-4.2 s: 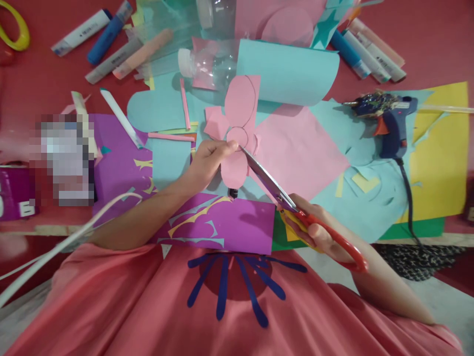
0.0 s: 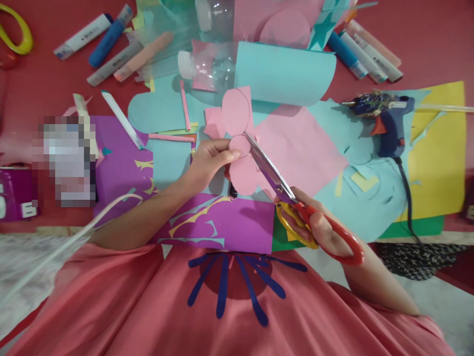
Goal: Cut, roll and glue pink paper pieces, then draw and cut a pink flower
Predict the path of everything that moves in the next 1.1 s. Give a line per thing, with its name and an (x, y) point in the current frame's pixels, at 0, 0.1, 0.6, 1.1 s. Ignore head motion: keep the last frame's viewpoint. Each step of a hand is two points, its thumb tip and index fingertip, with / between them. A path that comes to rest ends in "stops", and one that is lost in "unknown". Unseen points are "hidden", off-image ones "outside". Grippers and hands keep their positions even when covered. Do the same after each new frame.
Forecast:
left hand: (242, 154)/(236, 164) (242, 155)/(234, 166) (238, 154)/(230, 164) (237, 151)/(222, 165)

